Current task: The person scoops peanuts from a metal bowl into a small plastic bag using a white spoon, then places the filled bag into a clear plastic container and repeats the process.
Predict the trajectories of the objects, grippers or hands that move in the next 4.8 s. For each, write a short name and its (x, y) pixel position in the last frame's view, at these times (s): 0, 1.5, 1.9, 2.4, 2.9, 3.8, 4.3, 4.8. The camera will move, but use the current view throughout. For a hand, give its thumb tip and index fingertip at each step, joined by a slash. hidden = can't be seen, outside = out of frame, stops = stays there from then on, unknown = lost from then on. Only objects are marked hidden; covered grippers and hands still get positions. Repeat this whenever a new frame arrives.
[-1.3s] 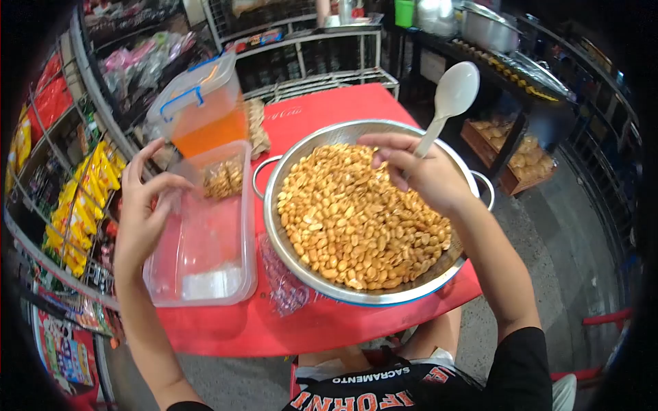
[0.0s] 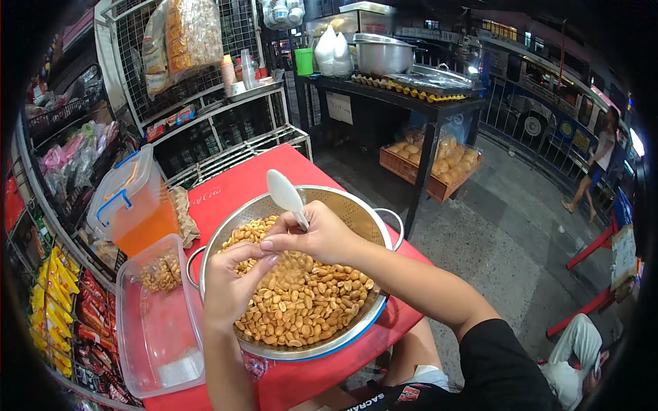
white plastic spoon: (294, 206) (296, 201) (302, 203) (327, 209) (337, 244) (324, 252) (316, 257) (286, 199)
small clear plastic bag: (288, 269) (279, 271) (268, 252) (265, 237) (252, 241) (246, 242) (238, 243) (229, 243)
left hand: (276, 260)/(276, 253) (214, 237)/(170, 201) (263, 250)/(260, 244) (256, 250)/(243, 233) (248, 241)/(239, 227) (242, 238)/(235, 227) unknown
right hand: (269, 246)/(269, 247) (266, 238)/(273, 243) (268, 240)/(258, 224) (340, 202)/(339, 197) (347, 240)/(347, 234) (323, 213)/(324, 210) (334, 247)/(335, 239) (298, 191)/(294, 186)

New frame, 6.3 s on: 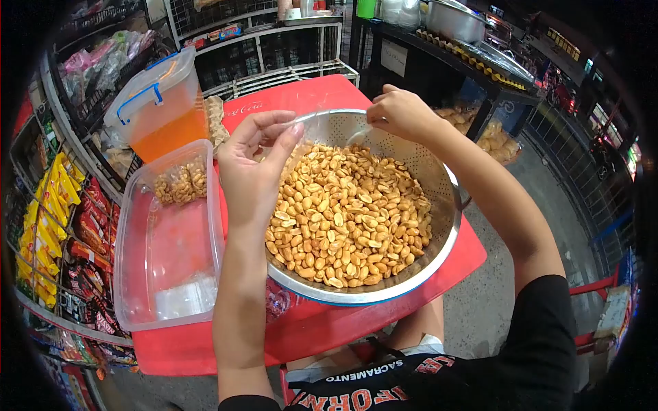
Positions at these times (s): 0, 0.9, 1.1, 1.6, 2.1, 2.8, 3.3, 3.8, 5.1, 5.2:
white plastic spoon: (368, 128) (396, 203) (395, 188) (402, 141) (420, 187) (411, 152) (410, 127) (382, 120) (384, 94) (391, 90)
small clear plastic bag: (302, 139) (312, 150) (315, 150) (334, 151) (341, 152) (345, 153) (346, 153) (337, 160) (342, 144) (344, 142)
left hand: (298, 126)/(292, 118) (312, 137)/(290, 133) (309, 138)/(293, 133) (320, 146)/(300, 118) (326, 152)/(305, 132) (327, 150)/(306, 126) (332, 155)/(314, 134) (322, 142)/(323, 133) (314, 138)/(320, 133) (318, 142)/(320, 138)
right hand: (377, 124)/(376, 120) (419, 197)/(419, 192) (420, 182)/(418, 178) (431, 137)/(427, 128) (432, 184)/(431, 178) (433, 148)/(432, 150) (438, 121)/(438, 116) (411, 111)/(415, 100) (354, 123)/(347, 121) (358, 120)/(348, 117)

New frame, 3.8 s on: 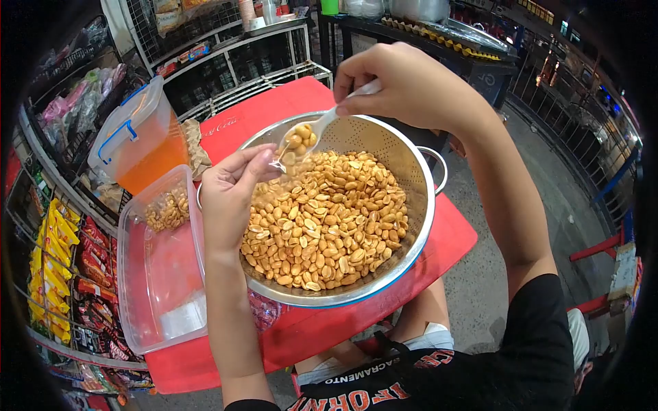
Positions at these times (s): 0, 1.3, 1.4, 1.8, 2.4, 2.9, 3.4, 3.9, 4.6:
white plastic spoon: (322, 122) (319, 96) (326, 91) (306, 117) (359, 137) (379, 174) (363, 162) (344, 100) (358, 105)
small clear plastic bag: (288, 170) (288, 154) (290, 151) (291, 157) (289, 164) (289, 164) (287, 167) (293, 165) (275, 153)
left hand: (269, 155)/(272, 146) (261, 153)/(270, 146) (267, 156)/(271, 150) (270, 159)/(270, 156) (268, 161)/(267, 155) (269, 161)/(269, 153) (267, 160)/(268, 153) (276, 168)/(275, 162) (262, 153)/(260, 150)
right hand: (349, 107)/(354, 94) (292, 132)/(288, 130) (296, 128)/(288, 126) (292, 138)/(287, 134) (374, 133)/(374, 125) (373, 183)/(379, 175) (375, 147)/(388, 152) (358, 78)/(378, 84) (382, 99)/(383, 90)

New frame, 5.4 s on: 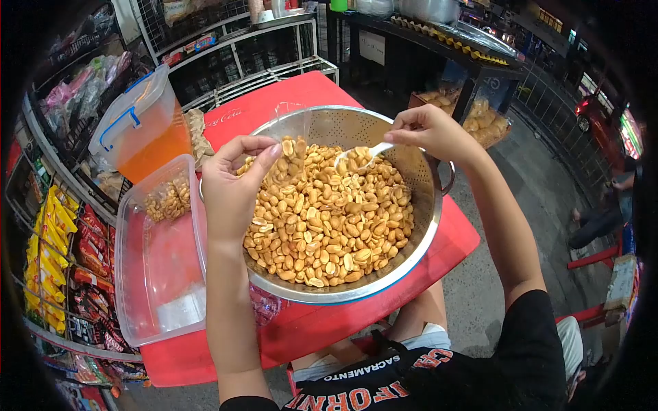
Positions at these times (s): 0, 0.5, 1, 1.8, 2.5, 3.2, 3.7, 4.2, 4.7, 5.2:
white plastic spoon: (371, 152) (352, 98) (338, 60) (326, 76) (291, 138) (314, 123) (305, 150) (307, 156) stops
small clear plastic bag: (291, 151) (304, 159) (292, 144) (399, 128) (383, 150) (290, 184) (134, 233) (150, 214) stops
left hand: (276, 148)/(274, 145) (290, 161)/(287, 158) (278, 148)/(276, 146) (287, 149)/(283, 138) (281, 153)/(276, 149) (287, 153)/(275, 143) (131, 210)/(132, 207) (139, 209)/(138, 207) stops
right hand: (388, 138)/(394, 140) (373, 77)/(385, 77) (357, 74)/(363, 75) (312, 140)/(311, 138) (303, 157)/(296, 153) (306, 153)/(295, 146) (306, 161)/(298, 144) (309, 157)/(300, 144) (311, 158)/(301, 144) (321, 160)/(305, 146)

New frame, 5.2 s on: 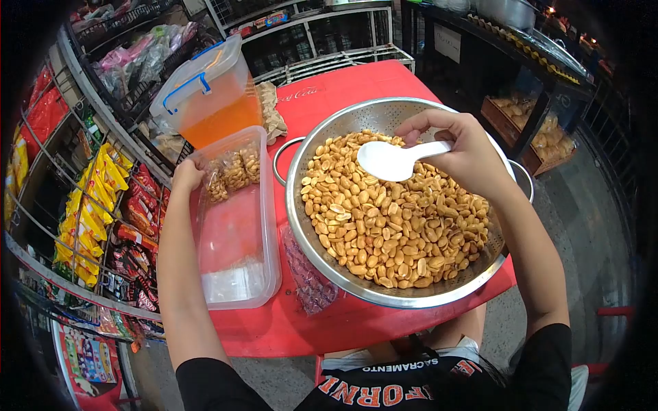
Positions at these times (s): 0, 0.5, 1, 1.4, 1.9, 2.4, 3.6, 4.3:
white plastic spoon: (405, 156) (406, 159) (411, 157) (412, 157) (411, 159) (409, 161) (370, 142) (373, 143)
left hand: (204, 174)/(199, 169) (213, 176)/(207, 174) (245, 161)/(240, 159) (247, 165)/(245, 158) (246, 188)/(231, 175) (262, 195)/(244, 198) (224, 286)/(223, 264) (212, 272)/(210, 263)
right hand: (418, 159)/(404, 140) (410, 159)/(401, 140) (411, 158)/(399, 137) (412, 159)/(399, 137) (413, 160)/(399, 138) (411, 161)/(398, 138) stops

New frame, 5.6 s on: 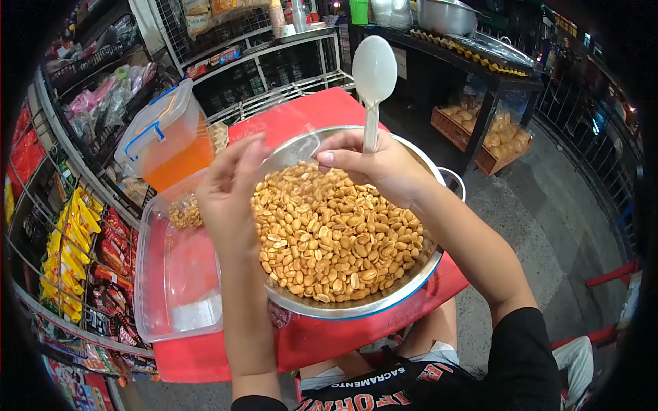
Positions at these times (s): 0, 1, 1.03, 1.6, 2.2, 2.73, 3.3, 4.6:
white plastic spoon: (373, 98) (333, 156) (328, 160) (349, 127) (335, 142) (345, 129) (376, 115) (373, 114)
small clear plastic bag: (304, 170) (293, 183) (291, 185) (304, 183) (312, 189) (304, 210) (305, 169) (310, 176)
left hand: (254, 144)/(264, 135) (195, 157)/(187, 133) (203, 157)/(188, 129) (289, 180)/(284, 159) (312, 198)/(313, 193) (311, 196)/(305, 202) (298, 188)/(294, 178) (296, 189)/(286, 165)
right hand: (322, 159)/(317, 155) (314, 178)/(316, 176) (313, 181)/(316, 179) (318, 165)/(315, 165) (317, 178)/(319, 182) (317, 182)/(318, 176) (324, 141)/(318, 133) (327, 151)/(316, 147)

